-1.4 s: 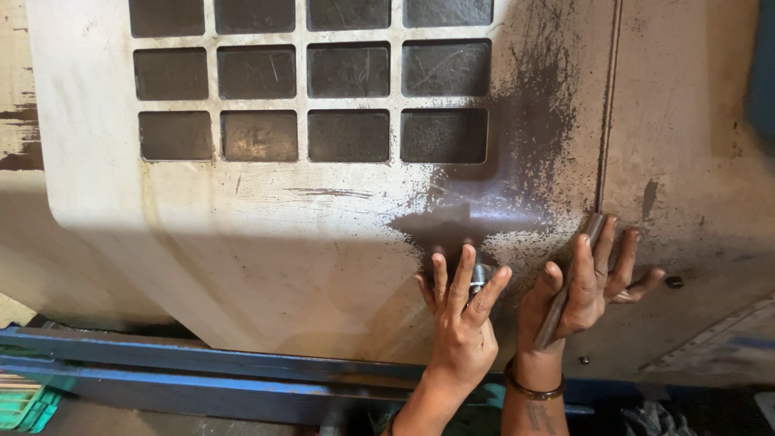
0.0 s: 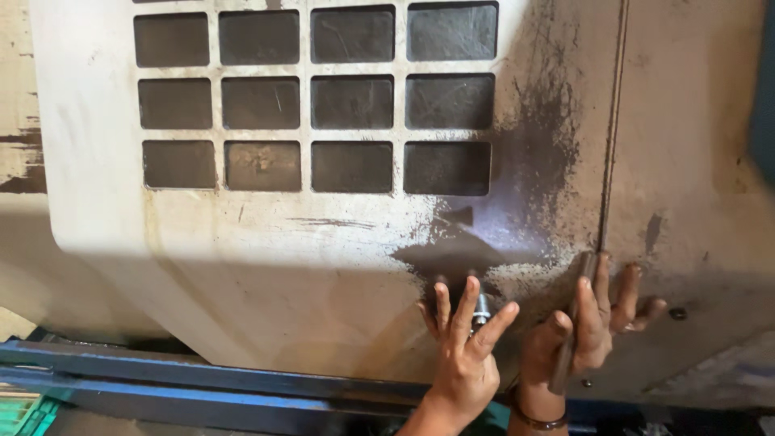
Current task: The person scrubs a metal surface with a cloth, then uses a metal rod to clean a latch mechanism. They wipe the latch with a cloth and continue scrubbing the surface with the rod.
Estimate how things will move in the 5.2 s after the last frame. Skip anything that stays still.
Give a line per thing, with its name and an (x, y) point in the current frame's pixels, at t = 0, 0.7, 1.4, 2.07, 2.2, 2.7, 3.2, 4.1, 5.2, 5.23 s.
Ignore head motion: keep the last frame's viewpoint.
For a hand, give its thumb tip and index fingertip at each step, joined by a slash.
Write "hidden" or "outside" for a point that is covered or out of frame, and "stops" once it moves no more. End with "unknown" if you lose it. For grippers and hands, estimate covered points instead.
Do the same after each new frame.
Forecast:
sliding machine door with grid window: (331, 208) (331, 208) (331, 208) (331, 208) (331, 208) (330, 211) (310, 210) (230, 206) (219, 212) (219, 211)
dull steel rod: (573, 322) (535, 324) (549, 330) (550, 335) (550, 331) (552, 324) (594, 333) (665, 344) (495, 224) (490, 220)
left hand: (478, 341)/(515, 311) (506, 351)/(531, 322) (484, 338)/(521, 316) (484, 342)/(520, 320) (482, 341)/(519, 320) (481, 339)/(519, 319) (455, 329)/(495, 309) (392, 316)/(414, 299) (373, 317)/(395, 297) (372, 317)/(395, 296)
right hand: (564, 317)/(580, 278) (506, 307)/(538, 308) (531, 322)/(591, 293) (527, 317)/(559, 288) (528, 312)/(557, 286) (537, 312)/(558, 286) (570, 334)/(622, 301) (668, 350)/(657, 294) (506, 191)/(496, 176) (501, 190)/(492, 175)

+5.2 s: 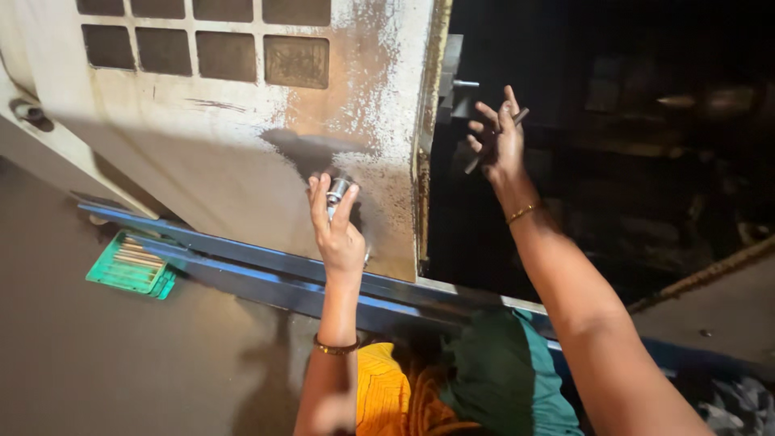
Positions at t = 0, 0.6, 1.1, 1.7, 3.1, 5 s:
sliding machine door with grid window: (220, 107) (205, 103) (211, 107) (215, 105) (219, 103) (264, 135)
dull steel rod: (498, 140) (482, 95) (469, 113) (477, 86) (462, 86) (443, 143)
shiny steel rod: (466, 84) (462, 77) (491, 90) (502, 99) (465, 101) hidden
left hand: (340, 209)/(354, 188) (333, 209)/(347, 187) (334, 210)/(349, 190) (335, 210)/(349, 190) (336, 211)/(350, 190) (327, 233)/(329, 193)
right hand: (508, 104)/(507, 91) (486, 74)/(472, 69) (528, 74)/(495, 85) (491, 84)/(487, 93) (436, 94)/(480, 86) unknown

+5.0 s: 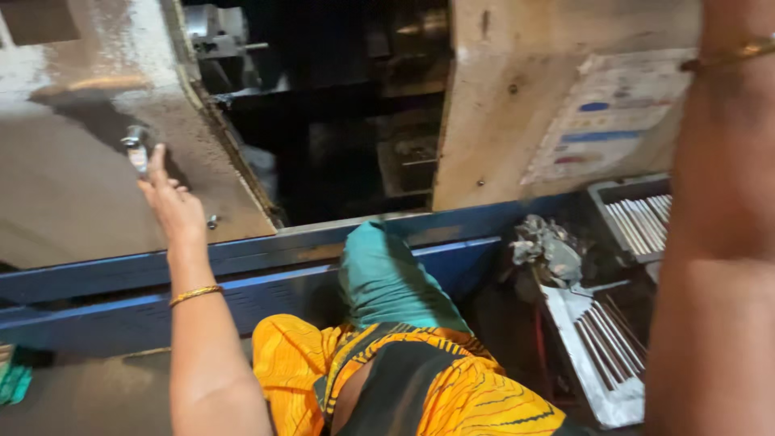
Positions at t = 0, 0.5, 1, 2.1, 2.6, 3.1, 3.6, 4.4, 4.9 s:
sliding machine door with grid window: (54, 109) (68, 57) (122, 36) (114, 12) (120, 3) (131, 3) (136, 6) (137, 22) (225, 107)
shiny steel rod: hidden hidden outside (434, 75) (417, 87) (420, 92) (424, 83) outside (408, 149)
left hand: (174, 192)/(159, 143) (204, 182)/(170, 128) (253, 174)/(232, 116) (317, 182)/(273, 118) (311, 182)/(279, 119) (309, 181)/(284, 120) (313, 181)/(294, 129) (311, 190)/(294, 137) (311, 192)/(292, 143)

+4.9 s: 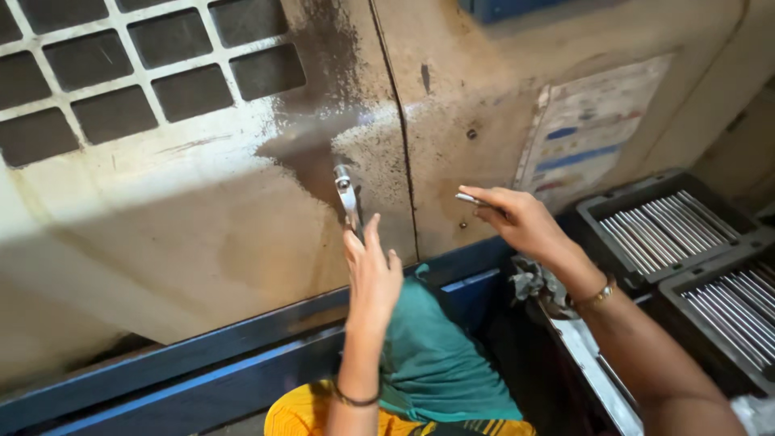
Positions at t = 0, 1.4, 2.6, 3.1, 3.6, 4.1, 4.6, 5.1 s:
shiny steel rod: (475, 201) (469, 222) (647, 229) hidden hidden hidden hidden hidden
crumpled grey rag: (539, 285) (539, 285) (539, 285) (539, 285) (539, 285) (546, 227) (399, 275) (372, 291)
left hand: (392, 252)/(373, 212) (477, 212)/(474, 211) (599, 264)/(615, 237) (550, 264)/(575, 241) (518, 263)/(527, 244) (482, 277)/(478, 250) (399, 301)/(395, 283) (359, 294)/(364, 281)
right hand: (479, 216)/(466, 192) (472, 237)/(464, 231) (643, 223)/(646, 217) (613, 223)/(614, 207) (536, 278)/(535, 246) (537, 221)/(539, 220) (373, 330)/(363, 298) (360, 350)/(359, 318)

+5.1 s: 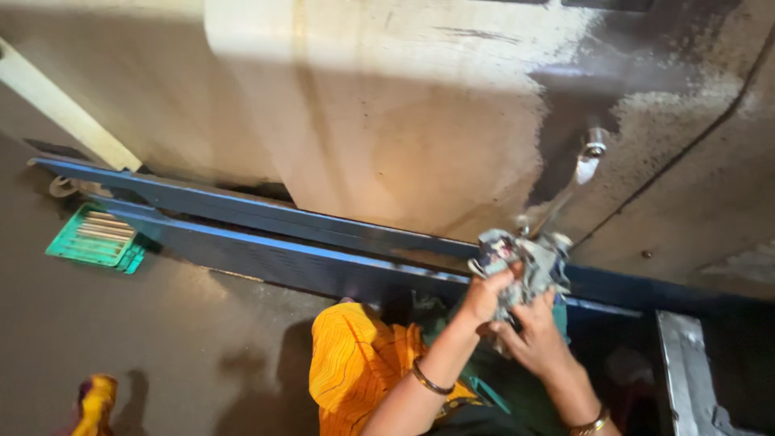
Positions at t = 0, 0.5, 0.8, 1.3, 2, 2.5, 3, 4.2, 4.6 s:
crumpled grey rag: (523, 269) (620, 299) (742, 322) (736, 348) (736, 348) (736, 348) (736, 348) (736, 348) hidden
smooth steel rod: hidden hidden hidden hidden outside outside (709, 307) (689, 276) outside
left hand: (514, 267)/(523, 256) (606, 309)/(632, 310) (708, 402)/(723, 371) outside outside (707, 416)/(731, 399) (655, 342)/(667, 298) (609, 295)/(631, 296) (609, 187)/(638, 165)
right hand: (494, 323)/(504, 291) (632, 298)/(633, 292) outside outside outside outside/(769, 427) (764, 297)/(768, 278) (700, 277)/(640, 262) outside/(737, 144)

